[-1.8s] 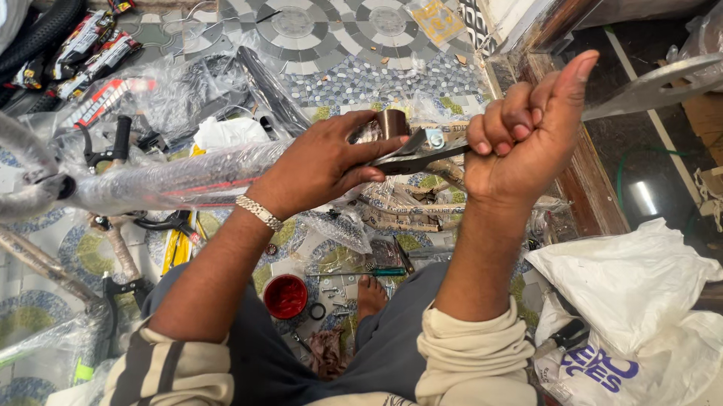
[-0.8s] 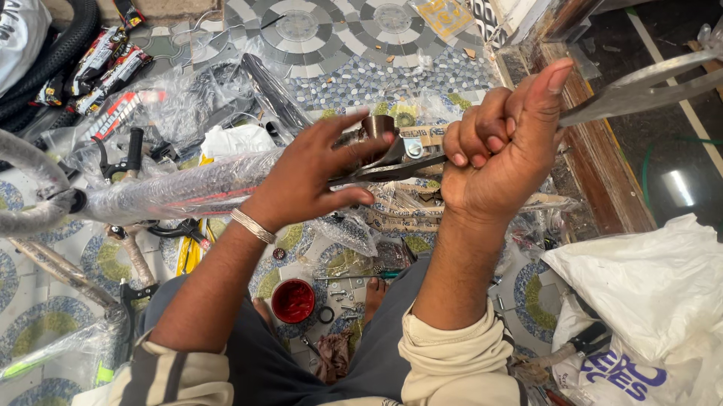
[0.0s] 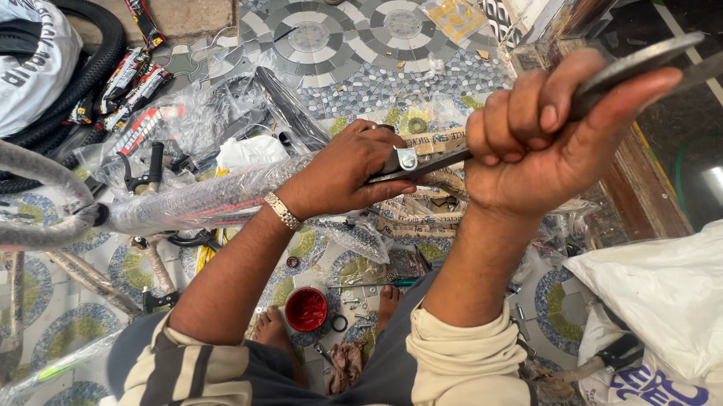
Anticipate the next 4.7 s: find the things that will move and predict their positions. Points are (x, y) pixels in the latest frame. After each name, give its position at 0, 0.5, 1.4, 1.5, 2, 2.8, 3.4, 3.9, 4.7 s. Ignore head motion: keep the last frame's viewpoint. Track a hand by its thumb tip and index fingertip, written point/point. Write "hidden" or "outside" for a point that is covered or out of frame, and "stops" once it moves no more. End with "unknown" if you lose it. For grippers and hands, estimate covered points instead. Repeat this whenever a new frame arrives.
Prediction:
large flat steel wrench: (531, 126) (534, 147) (514, 134) (518, 135) (513, 132) (511, 131) (492, 128) (480, 124) (475, 125)
bubble-wrapped bicycle frame: (232, 194) (235, 189) (229, 189) (231, 188) (228, 188) (228, 186) (223, 188) (236, 187) (214, 205)
grey metal arm bracket: (390, 171) (396, 174) (396, 171) (396, 168) (394, 169) (401, 166) (395, 168) (380, 166) (390, 153)
left hand: (410, 198)/(408, 179) (408, 202)/(413, 183) (422, 203)/(409, 189) (405, 182)/(419, 191) (391, 139)/(410, 188) (395, 141)/(412, 185) (389, 138)/(412, 185) (398, 142)/(396, 172) (389, 125)/(390, 160)
right hand: (679, 103)/(556, 135) (689, 150)/(555, 154) (604, 144)/(535, 140) (595, 152)/(533, 146) (595, 143)/(526, 147) (590, 140)/(523, 147) (555, 130)/(507, 135) (487, 115)/(465, 128) (506, 86)/(477, 120)

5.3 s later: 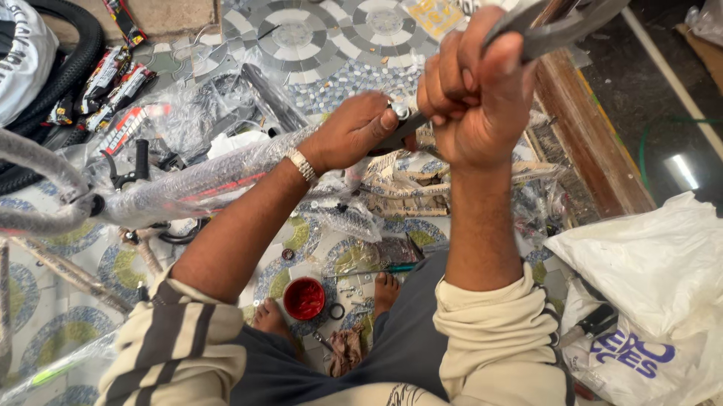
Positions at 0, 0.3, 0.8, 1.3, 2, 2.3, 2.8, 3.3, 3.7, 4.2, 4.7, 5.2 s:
large flat steel wrench: (474, 79) (475, 59) (479, 81) (472, 82) (461, 81) (456, 82) (464, 109) (476, 214) (429, 182) (417, 164) (422, 205) (388, 278)
bubble-wrapped bicycle frame: (226, 177) (221, 162) (221, 148) (220, 146) (219, 147) (220, 165) (214, 187) (223, 192) (230, 184) stops
grey metal arm bracket: (386, 126) (396, 131) (414, 138) (407, 138) (402, 141) (406, 141) (390, 137) (384, 141) (384, 138) (392, 140) (403, 143) hidden
left hand: (388, 118)/(402, 148) (400, 94)/(413, 141) (410, 105)/(398, 135) (405, 103)/(404, 149) (397, 98)/(403, 149) (404, 105)/(392, 134) (401, 115)/(389, 129) (363, 133)/(360, 100) (325, 176)/(313, 169) (334, 179)/(321, 191) (334, 183)/(320, 193) (343, 194)/(324, 181)
right hand: (516, 56)/(476, 88) (524, 52)/(477, 90) (556, 54)/(518, 89) (541, 46)/(519, 76) (519, 52)/(501, 75) (504, 40)/(483, 85) (474, 40)/(465, 98) (481, 170)/(475, 187) (412, 152)/(424, 128) (400, 139)/(410, 137) (411, 179)/(420, 172) (372, 293)/(373, 278)

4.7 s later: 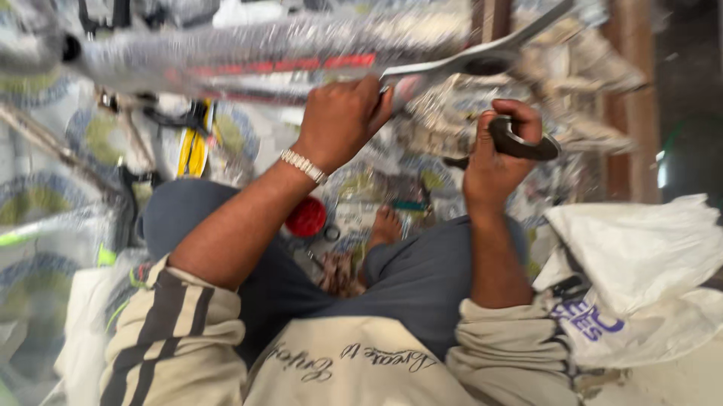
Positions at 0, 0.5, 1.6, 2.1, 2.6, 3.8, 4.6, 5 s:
large flat steel wrench: (497, 144) (393, 206) (509, 209) (415, 251) stops
grey metal arm bracket: (483, 61) hidden hidden hidden hidden (451, 73) stops
small clear plastic packet: hidden hidden hidden (429, 239) (429, 239) (406, 228) (408, 215) (417, 214)
black steel spindle: hidden hidden hidden hidden hidden (422, 229) (423, 216) (431, 216)
left hand: (391, 92)/(368, 101) (400, 109)/(378, 86) (332, 196)/(336, 172) (299, 190)/(309, 174) (292, 206)/(309, 192) (445, 210)/(435, 204) (437, 186)/(430, 188) (447, 172)/(439, 175)
right hand: (486, 109)/(498, 104) (378, 223)/(381, 209) (480, 206)/(487, 198) (385, 232)/(400, 232) (429, 263)/(438, 249) (412, 239)/(417, 229) (419, 233)/(412, 233) (430, 238)/(428, 233)

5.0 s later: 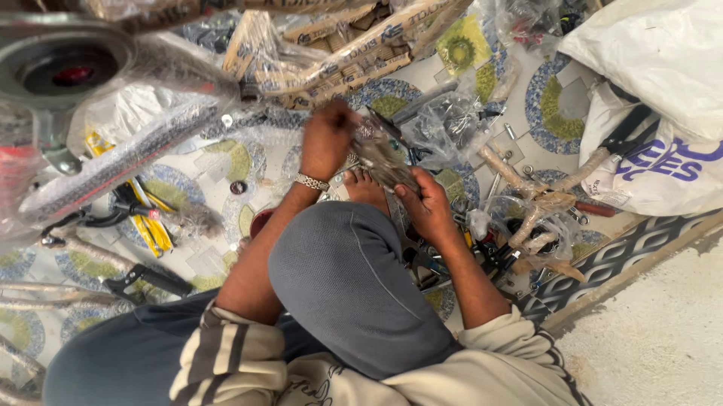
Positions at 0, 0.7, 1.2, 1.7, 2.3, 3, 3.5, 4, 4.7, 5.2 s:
small clear plastic packet: (382, 156) (406, 161) (409, 164) (414, 171) hidden hidden hidden hidden hidden hidden
black steel spindle: (384, 161) (407, 167) (410, 178) (333, 126) (355, 139) (396, 141) (432, 146) (462, 152) (427, 143) (261, 269)
left hand: (366, 100)/(360, 108) (399, 130)/(399, 124) (398, 162)/(404, 147) (307, 86)/(325, 79) (289, 113)/(318, 95) (349, 127)/(364, 112) (387, 158)/(371, 133) (297, 202)/(289, 169) outside (262, 313)/(240, 274)
right hand: (399, 184)/(397, 177) (403, 190)/(413, 172) (403, 196)/(414, 170) (412, 195)/(422, 179) (399, 170)/(410, 146) (436, 148)/(434, 132) (482, 158)/(484, 139) (534, 167)/(535, 154) (541, 135)/(507, 117) (264, 236)/(256, 205)

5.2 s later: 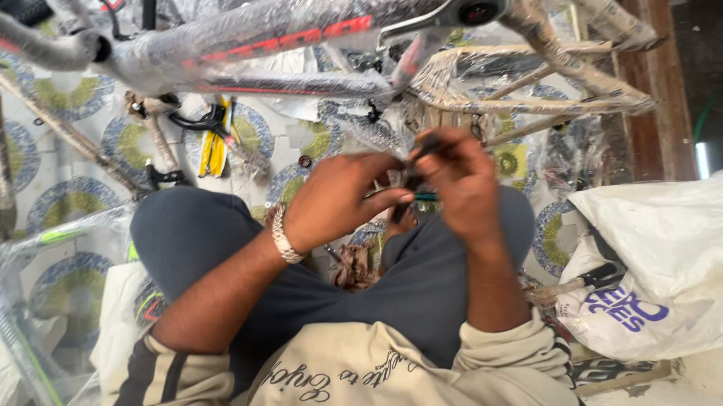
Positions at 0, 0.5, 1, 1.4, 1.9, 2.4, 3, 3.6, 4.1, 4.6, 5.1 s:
black steel spindle: (413, 178) (285, 102) (188, 89) (226, 107) outside outside outside outside outside outside outside
greased bearing cup: (305, 161) (305, 161) (305, 161) (337, 166) (393, 174) (381, 177) hidden hidden hidden hidden hidden
left hand: (413, 200)/(403, 172) (295, 108)/(288, 77) (193, 82)/(182, 82) (204, 84)/(203, 89) outside outside outside outside outside outside outside
right hand: (425, 161)/(430, 141) (377, 165)/(375, 152) (299, 162)/(292, 134) (303, 147)/(296, 138) (395, 188)/(387, 165) (389, 179)/(382, 166) (373, 170)/(362, 158) (374, 168)/(362, 157) (371, 171)/(360, 157) (370, 171)/(361, 156) (376, 166)/(363, 153)

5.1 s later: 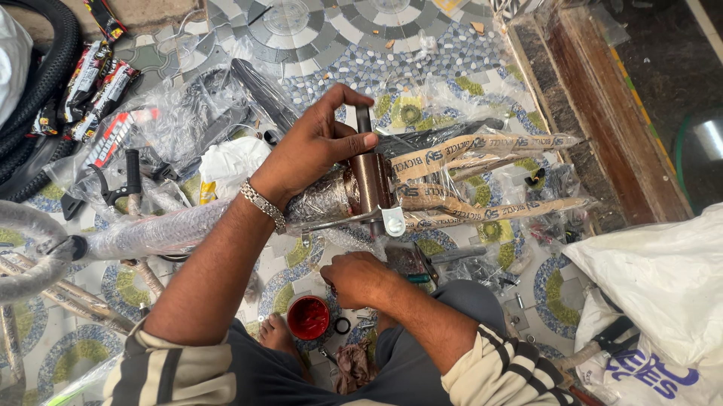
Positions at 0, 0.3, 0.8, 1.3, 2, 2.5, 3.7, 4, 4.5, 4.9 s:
black steel spindle: (368, 160) (373, 186) (379, 182) (368, 188) stops
greased bearing cup: hidden (341, 288) (496, 256) (407, 106) (388, 116) (385, 133) (391, 148) stops
left hand: (372, 139)/(369, 111) (366, 137)/(372, 120) (370, 149)/(377, 98) (362, 175)/(338, 74) (364, 180)/(334, 70) (365, 183)/(330, 70) (354, 167)/(336, 78) (352, 173)/(335, 79) (361, 178)/(345, 77) (352, 181)/(345, 77)
right hand: (347, 294)/(334, 281) (355, 293)/(342, 280) (489, 283)/(475, 246) (412, 134)/(401, 63) (403, 118)/(383, 97) (394, 127)/(372, 107) (399, 148)/(379, 122) (402, 140)/(383, 120) (400, 142)/(383, 105) (401, 142)/(385, 104)

